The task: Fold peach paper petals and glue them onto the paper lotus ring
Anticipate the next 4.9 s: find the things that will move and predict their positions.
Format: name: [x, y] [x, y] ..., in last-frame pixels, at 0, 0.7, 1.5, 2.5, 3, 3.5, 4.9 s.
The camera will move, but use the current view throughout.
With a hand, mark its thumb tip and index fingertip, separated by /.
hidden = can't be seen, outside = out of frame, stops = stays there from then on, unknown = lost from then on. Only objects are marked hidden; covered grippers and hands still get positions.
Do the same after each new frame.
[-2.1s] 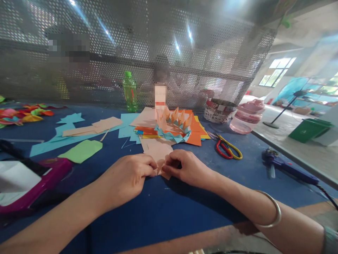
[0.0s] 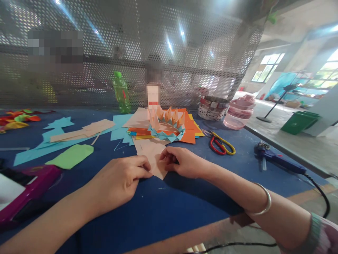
folded peach paper petal: [158, 167] [157, 169] [156, 172] [155, 174] [153, 173] [152, 172] [156, 164]
left hand: [139, 172]/[153, 181] [149, 171]/[155, 180] [154, 172]/[154, 178] [149, 173]/[153, 178] [149, 171]/[147, 171] [144, 168]/[141, 169] [149, 163]/[149, 153]
right hand: [169, 168]/[162, 162] [171, 165]/[160, 173] [173, 176]/[158, 191] [168, 181]/[156, 192] [169, 181]/[156, 193] [169, 183]/[156, 192] [169, 151]/[160, 147]

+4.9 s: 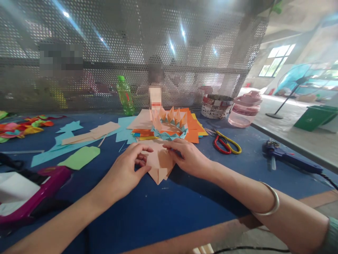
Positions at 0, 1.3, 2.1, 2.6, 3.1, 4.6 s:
left hand: [151, 163]/[152, 154] [142, 161]/[149, 168] [152, 173]/[159, 169] [157, 170]/[157, 173] [160, 165]/[158, 172] [159, 166]/[154, 172]
right hand: [171, 151]/[162, 147] [165, 169]/[160, 165] [173, 172]/[163, 179] [183, 170]/[170, 181] [184, 170]/[172, 182] [182, 171]/[161, 181]

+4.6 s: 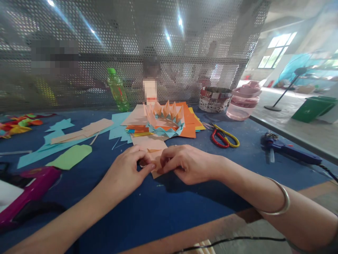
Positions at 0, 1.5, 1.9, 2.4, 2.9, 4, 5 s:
left hand: [154, 163]/[149, 169] [154, 166]/[148, 171] [147, 164]/[137, 167] [145, 165]/[151, 173] [145, 175]/[163, 177] [145, 174]/[163, 178] [144, 175]/[168, 174]
right hand: [178, 167]/[156, 178] [177, 169]/[158, 179] [177, 168]/[158, 178] [176, 156]/[163, 159] [172, 166]/[167, 171] [161, 164]/[167, 163] [162, 166]/[167, 162]

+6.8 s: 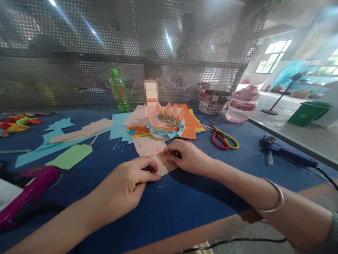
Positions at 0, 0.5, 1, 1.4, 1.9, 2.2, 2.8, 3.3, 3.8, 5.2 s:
folded peach paper petal: [162, 164] [158, 163] [159, 163] [156, 159] [157, 163] [158, 164] [159, 165] [163, 162] stops
left hand: [148, 175]/[163, 185] [147, 156]/[154, 150] [148, 157]/[155, 158] [146, 154]/[150, 156] [152, 168]/[155, 170] [152, 169]/[156, 176] [152, 171]/[160, 168] [158, 170]/[160, 173] [159, 168]/[159, 174] [158, 163]/[151, 170]
right hand: [171, 158]/[163, 155] [172, 157]/[162, 155] [170, 151]/[163, 151] [165, 151]/[164, 149] [166, 171]/[166, 170] [167, 166]/[167, 170] [170, 167]/[167, 171] [173, 166]/[168, 166] [175, 165]/[170, 168] [177, 163]/[171, 160]

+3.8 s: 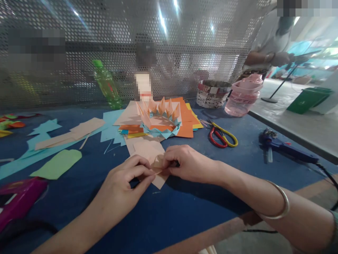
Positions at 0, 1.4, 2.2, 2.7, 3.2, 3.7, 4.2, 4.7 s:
folded peach paper petal: [158, 167] [158, 165] [157, 165] [158, 165] [157, 165] [154, 163] stops
left hand: [154, 174]/[153, 179] [152, 167]/[145, 175] [137, 170]/[152, 162] [131, 184]/[159, 174] [135, 182]/[159, 175] [128, 186]/[142, 187] [129, 184]/[144, 184] [133, 180]/[151, 174]
right hand: [171, 168]/[165, 173] [173, 165]/[166, 162] [172, 165]/[166, 161] [173, 165]/[166, 162] [171, 165]/[167, 160] [172, 163]/[166, 159] [161, 161]/[151, 152] [168, 165]/[155, 163]

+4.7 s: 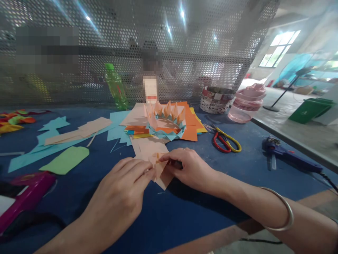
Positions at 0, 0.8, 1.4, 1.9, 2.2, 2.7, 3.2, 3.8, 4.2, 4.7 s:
left hand: [140, 179]/[157, 174] [140, 184]/[159, 187] [139, 186]/[157, 189] [140, 187]/[157, 191] [139, 185]/[157, 187] [141, 183]/[161, 186] [140, 183]/[159, 192] stops
right hand: [173, 166]/[160, 164] [169, 171]/[161, 175] [162, 168]/[163, 169] [163, 170]/[164, 169] [163, 170]/[164, 169] [163, 170]/[163, 169] [163, 168]/[163, 155] [172, 158]/[165, 151] [159, 172]/[164, 149] [166, 160]/[162, 156]

